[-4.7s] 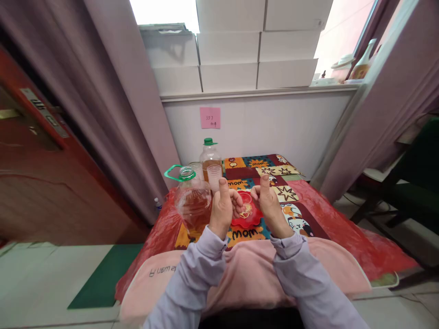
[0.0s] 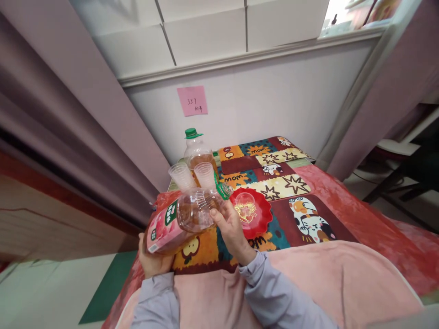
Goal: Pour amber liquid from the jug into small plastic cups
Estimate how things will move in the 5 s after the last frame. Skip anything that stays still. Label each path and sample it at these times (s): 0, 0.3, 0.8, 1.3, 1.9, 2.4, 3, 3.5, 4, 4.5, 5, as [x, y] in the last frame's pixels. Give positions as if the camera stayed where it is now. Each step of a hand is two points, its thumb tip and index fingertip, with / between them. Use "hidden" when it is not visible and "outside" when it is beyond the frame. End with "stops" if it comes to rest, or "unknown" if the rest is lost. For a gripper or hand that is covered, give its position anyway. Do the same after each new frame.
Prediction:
left hand: [140, 232]/[157, 216] [137, 231]/[157, 217] [140, 230]/[158, 216] [135, 234]/[155, 221] [136, 234]/[154, 222] [137, 233]/[156, 219] [138, 233]/[157, 219] [148, 233]/[158, 217] stops
right hand: [210, 209]/[211, 196] [214, 207]/[214, 195] [218, 205]/[218, 195] [216, 208]/[215, 199] [220, 205]/[217, 197] [220, 204]/[218, 196] [222, 204]/[219, 197] [223, 203]/[221, 196] stops

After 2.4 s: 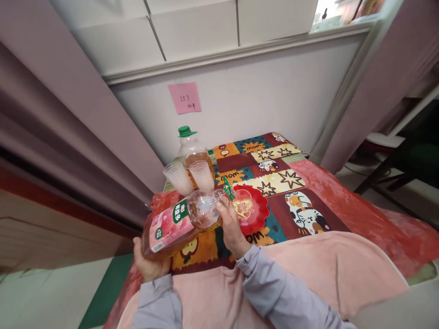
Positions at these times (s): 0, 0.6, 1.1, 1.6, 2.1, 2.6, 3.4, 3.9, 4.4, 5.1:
left hand: [133, 236]/[152, 220] [134, 237]/[153, 221] [145, 235]/[154, 219] [145, 234]/[155, 219] [146, 234]/[154, 219] [147, 234]/[155, 218] [145, 237]/[152, 219] [147, 233]/[153, 218] [146, 235]/[153, 218] [144, 235]/[151, 219]

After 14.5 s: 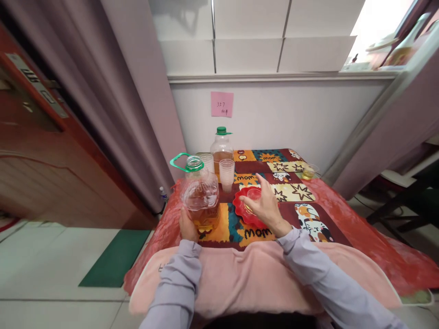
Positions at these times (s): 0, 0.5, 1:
open jug with pink label and green handle: hidden [200, 198] [213, 196]
right hand: [240, 196]/[253, 175] [176, 184]/[199, 167] [203, 187]/[217, 177]

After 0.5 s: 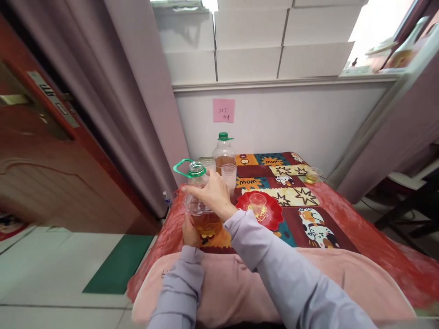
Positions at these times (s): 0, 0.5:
open jug with pink label and green handle: [203, 203] [216, 200]
right hand: [180, 189]/[202, 172] [207, 192]/[220, 182]

